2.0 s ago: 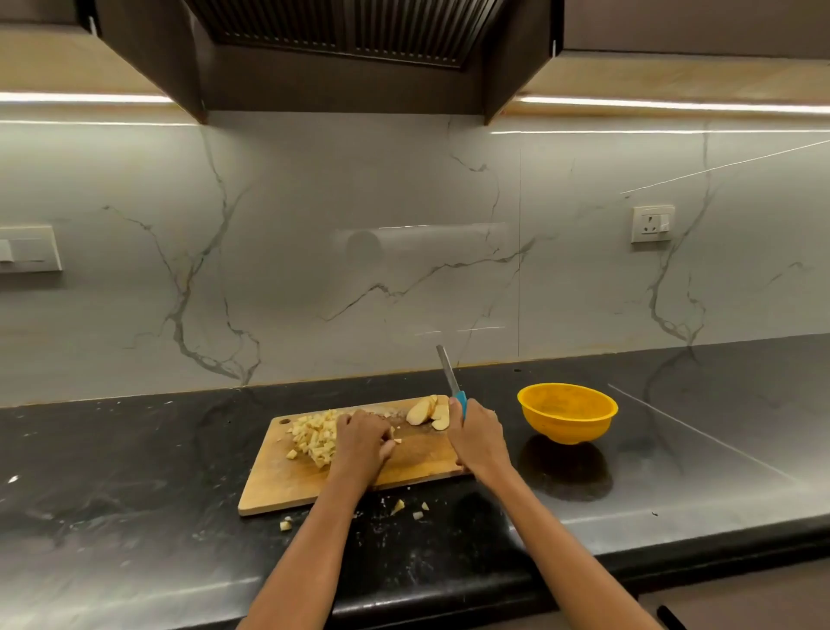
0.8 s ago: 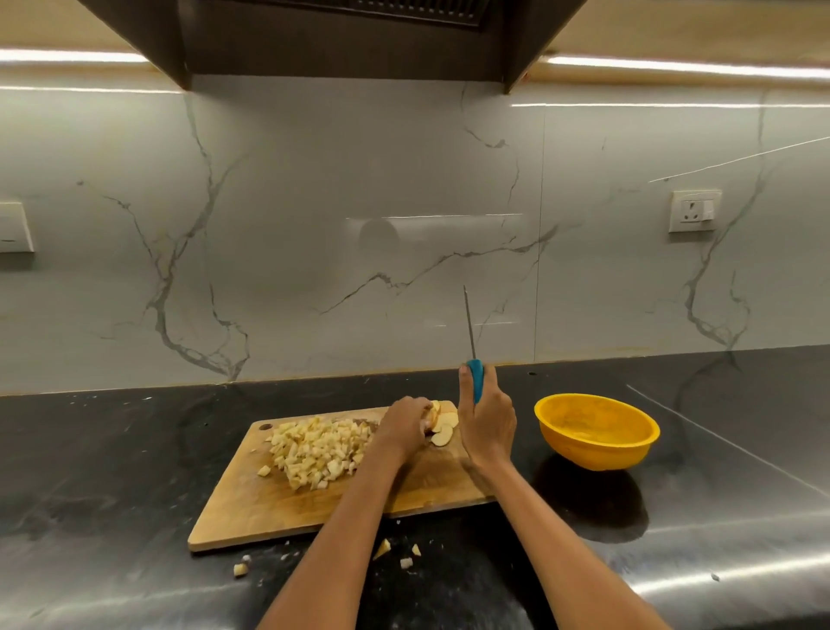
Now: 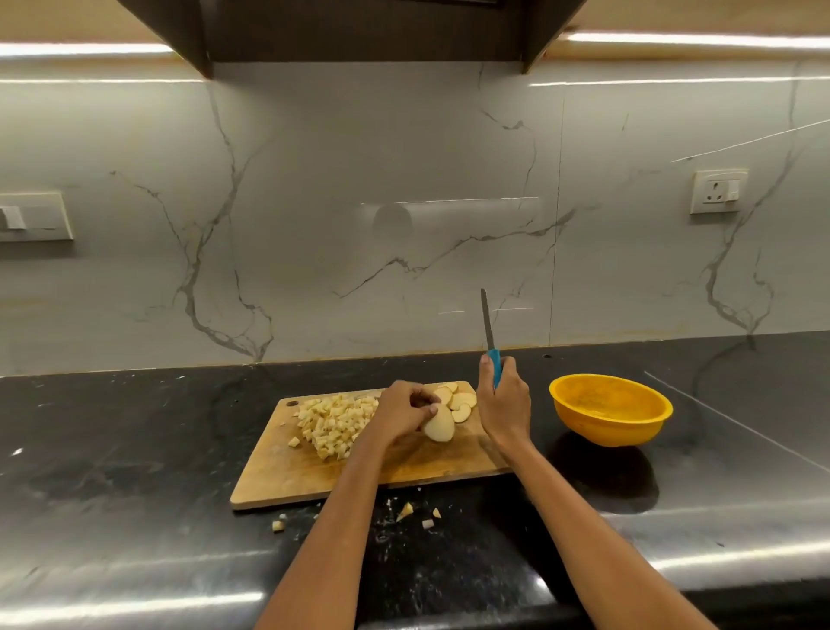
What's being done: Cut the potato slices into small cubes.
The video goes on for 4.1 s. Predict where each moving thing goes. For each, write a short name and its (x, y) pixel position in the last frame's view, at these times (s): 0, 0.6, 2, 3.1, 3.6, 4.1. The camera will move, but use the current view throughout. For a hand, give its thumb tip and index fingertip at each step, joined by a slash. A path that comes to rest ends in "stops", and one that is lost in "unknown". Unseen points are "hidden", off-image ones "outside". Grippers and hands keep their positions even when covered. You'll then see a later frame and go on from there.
knife with blue handle: (493, 351) (466, 450) (464, 470) (455, 469) (430, 461) (463, 491)
large potato slice: (438, 423) (439, 453) (438, 455) (433, 455) stops
left hand: (432, 404)/(436, 393) (439, 453)/(430, 432) (429, 451)/(426, 436) (419, 449)/(418, 435) (420, 451)/(421, 441) (409, 451)/(411, 439)
right hand: (485, 356)/(486, 371) (469, 448)/(474, 484) (464, 488)/(477, 501) (456, 486)/(469, 497) (440, 487)/(444, 506) (462, 520)/(477, 527)

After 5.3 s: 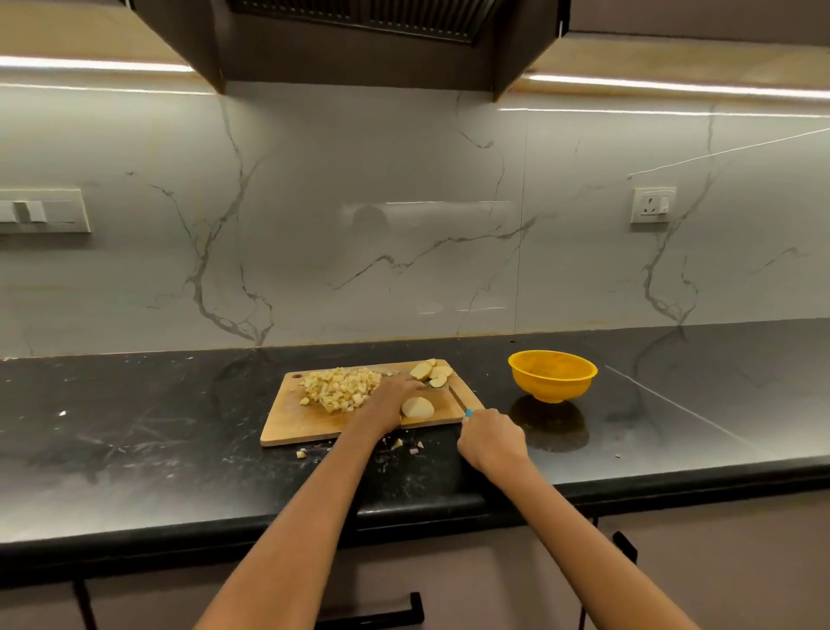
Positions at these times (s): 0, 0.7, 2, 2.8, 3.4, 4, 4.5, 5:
knife with blue handle: (467, 412) (467, 410) (452, 411) (456, 415) (444, 407) (440, 422) (438, 409) (426, 406)
left hand: (399, 406)/(425, 378) (405, 404)/(425, 382) (431, 405)/(426, 405) (429, 405)/(423, 401) (427, 405)/(425, 387) (427, 406)/(422, 391) (418, 404)/(417, 391) (420, 405)/(419, 394)
right hand: (470, 424)/(476, 429) (469, 422)/(479, 433) (453, 421)/(461, 433) (451, 424)/(465, 436) (447, 415)/(455, 442) (442, 444)/(447, 446) (441, 418)/(450, 447) (433, 427)/(435, 433)

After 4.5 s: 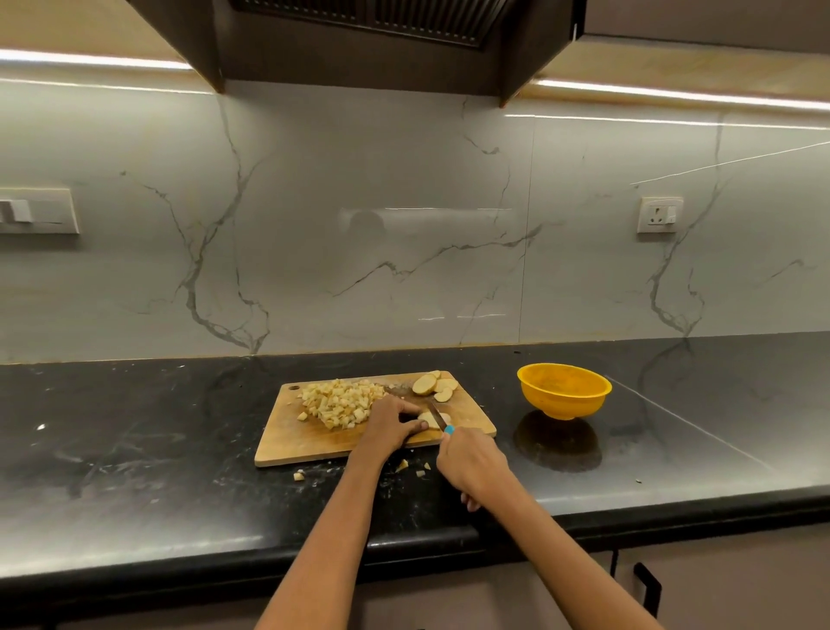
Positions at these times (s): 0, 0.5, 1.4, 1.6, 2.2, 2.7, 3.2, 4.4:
knife with blue handle: (446, 427) (433, 424) (440, 430) (435, 431) (444, 439) (461, 433) (421, 425) (434, 402)
large potato slice: (432, 420) (434, 418) (435, 420) (435, 420) (438, 420) (432, 420) (402, 420) (400, 410)
left hand: (424, 421)/(422, 406) (425, 422)/(424, 410) (415, 418)/(416, 410) (416, 419)/(417, 412) (423, 420)/(422, 412) (410, 415)/(413, 407) (398, 427)/(391, 407) (409, 406)/(404, 403)
right hand: (450, 438)/(459, 469) (440, 447)/(442, 453) (441, 443)/(452, 458) (435, 454)/(448, 459) (443, 456)/(454, 465) (458, 439)/(470, 464) (429, 439)/(428, 462) (433, 399)/(436, 424)

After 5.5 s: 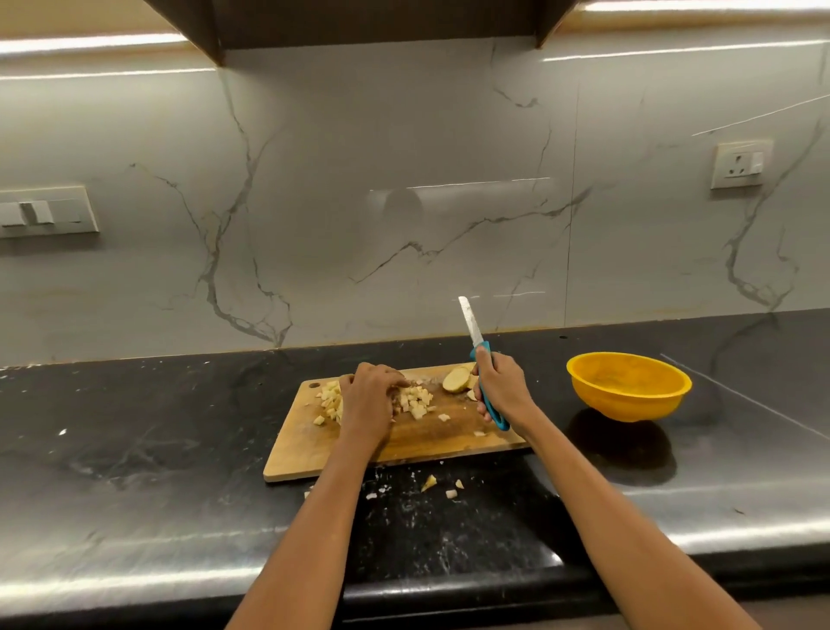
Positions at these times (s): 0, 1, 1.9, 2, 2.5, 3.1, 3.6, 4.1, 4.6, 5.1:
knife with blue handle: (480, 347) (509, 333) (517, 335) (517, 334) (492, 373) (492, 435) (480, 431) (509, 448) (519, 432) (515, 437)
small potato slice: (473, 394) (473, 394) (486, 387) (484, 389) (464, 419) (460, 419) (462, 423) (471, 425) (481, 433) (479, 426)
left hand: (392, 382)/(408, 374) (419, 391)/(419, 388) (482, 386)/(493, 372) (485, 388)/(492, 376) (463, 409)/(459, 398) (467, 416)/(463, 406) (461, 418)/(462, 412) (451, 412)/(458, 398) (468, 427)/(477, 403) (481, 420)/(476, 406)
right hand: (477, 347)/(472, 371) (500, 335)/(497, 355) (506, 341)/(506, 360) (508, 341)/(507, 360) (488, 377)/(487, 398) (489, 439)/(506, 456) (487, 450)/(496, 447) (505, 455)/(525, 457) (514, 438)/(530, 444) (509, 444)/(527, 458)

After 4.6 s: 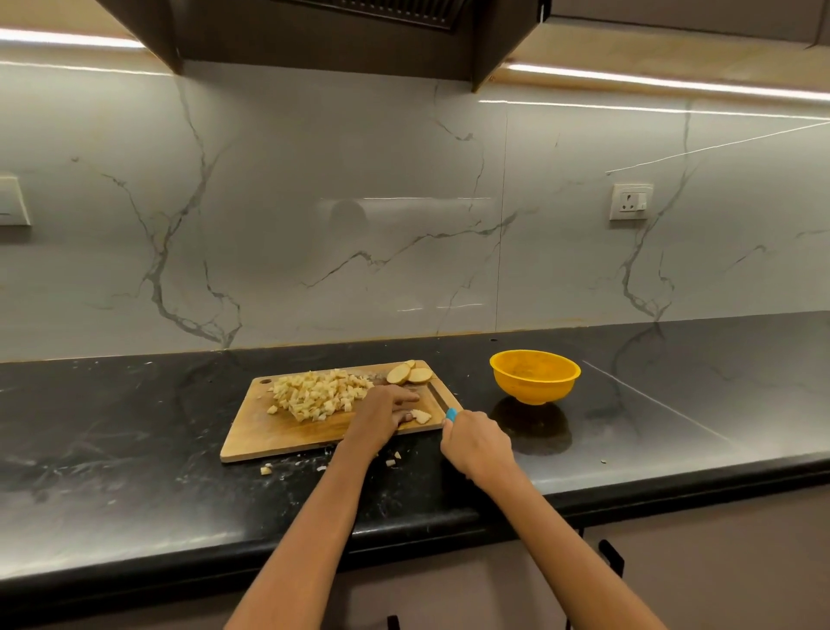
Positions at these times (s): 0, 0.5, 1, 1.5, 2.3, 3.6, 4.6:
knife with blue handle: (449, 412) (445, 416) (433, 422) (422, 423) (410, 421) (447, 339) (460, 334)
small potato slice: (418, 416) (417, 409) (411, 411) (415, 410) (387, 412) (360, 387) hidden
left hand: (407, 412)/(416, 391) (418, 405)/(415, 394) (409, 405)/(409, 395) (411, 403)/(410, 398) (359, 397)/(368, 381) (337, 367)/(343, 349) (430, 375)/(425, 348)
right hand: (444, 416)/(457, 423) (440, 421)/(455, 434) (430, 428)/(446, 441) (426, 446)/(432, 451) (412, 431)/(421, 437) (435, 347)/(437, 366) (450, 339)/(448, 356)

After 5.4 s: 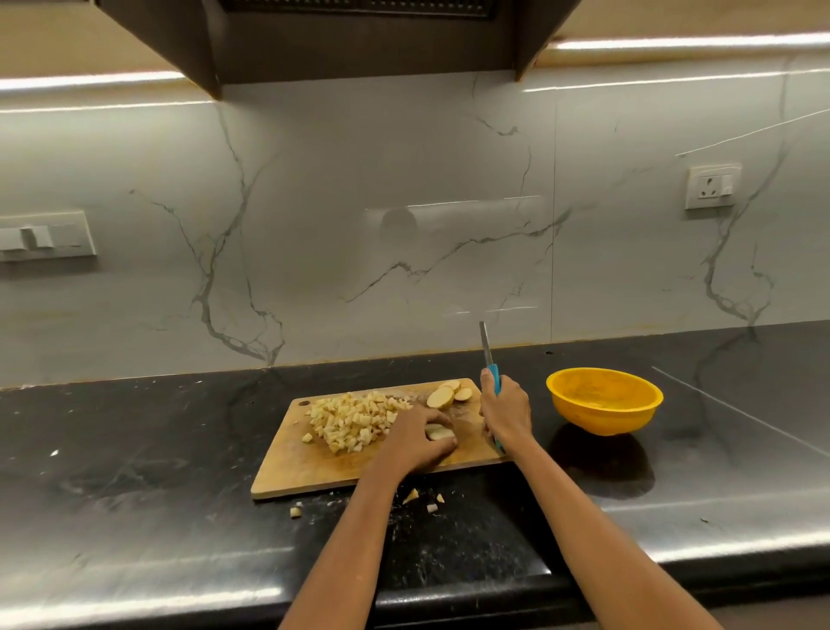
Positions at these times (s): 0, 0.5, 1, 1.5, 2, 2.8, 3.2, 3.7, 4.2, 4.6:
knife with blue handle: (493, 368) (470, 427) (473, 449) (464, 448) (475, 455) (465, 465) (468, 458) (450, 443) (474, 472) (451, 452)
left hand: (458, 438)/(451, 418) (445, 438)/(428, 413) (446, 437)/(435, 417) (447, 438)/(434, 418) (443, 437)/(431, 418) (443, 438)/(431, 421) (436, 436)/(426, 420) (437, 437)/(428, 423) (437, 438)/(428, 421) (428, 435)/(425, 423)
right hand: (485, 368)/(481, 390) (467, 426)/(472, 463) (469, 450)/(482, 486) (466, 463)/(475, 478) (473, 459)/(488, 494) (464, 475)/(483, 498) (465, 463)/(483, 497) (452, 451)/(464, 469) (471, 480)/(490, 499) (448, 456)/(466, 499)

